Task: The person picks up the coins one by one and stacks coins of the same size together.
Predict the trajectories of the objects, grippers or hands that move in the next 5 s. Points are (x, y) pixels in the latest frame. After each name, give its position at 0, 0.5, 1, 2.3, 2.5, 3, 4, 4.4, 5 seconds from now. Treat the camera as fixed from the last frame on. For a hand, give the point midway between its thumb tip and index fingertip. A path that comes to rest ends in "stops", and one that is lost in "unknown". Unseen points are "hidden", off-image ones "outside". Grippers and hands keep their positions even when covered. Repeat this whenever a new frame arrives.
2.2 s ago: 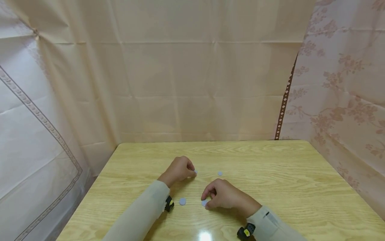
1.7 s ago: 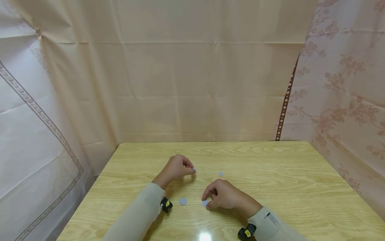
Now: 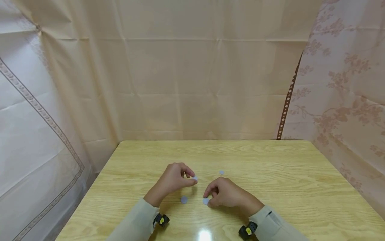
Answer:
silver coin: (196, 178) (199, 186) (202, 191) (206, 199) stops
left hand: (196, 180) (199, 187) (201, 192) (207, 201) (207, 201) (207, 201) (203, 202) stops

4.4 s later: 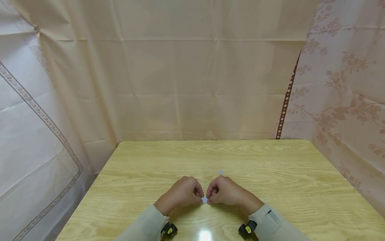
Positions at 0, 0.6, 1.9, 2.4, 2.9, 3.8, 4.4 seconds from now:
right hand: (209, 201) (207, 200) (206, 201) (209, 198) (213, 191) (226, 180) (230, 192)

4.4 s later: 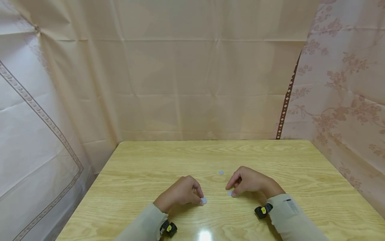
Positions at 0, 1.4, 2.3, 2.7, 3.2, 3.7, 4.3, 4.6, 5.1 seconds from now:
small silver coin: (230, 193) (229, 194) (224, 198) (223, 200) stops
left hand: (203, 202) (203, 202) (203, 202) (203, 202) (203, 203) (204, 203) (205, 199) (206, 197) (207, 194)
right hand: (230, 192) (229, 194) (225, 198) (224, 200) stops

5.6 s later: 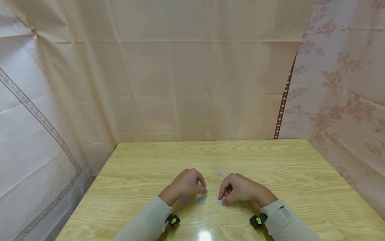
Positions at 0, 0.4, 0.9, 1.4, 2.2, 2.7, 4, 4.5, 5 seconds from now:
left hand: (206, 191) (209, 186) (210, 182) (215, 179) (223, 179) (223, 179) (225, 174) (223, 175) (221, 174)

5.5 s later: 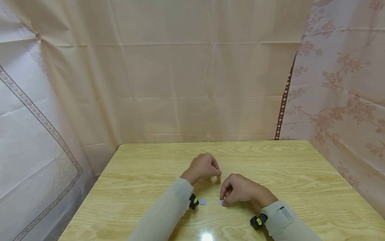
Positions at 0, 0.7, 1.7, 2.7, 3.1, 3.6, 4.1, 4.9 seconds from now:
small silver coin: (220, 171) (217, 175) (216, 191) (220, 201) stops
left hand: (219, 173) (216, 177) (215, 193) (218, 204) stops

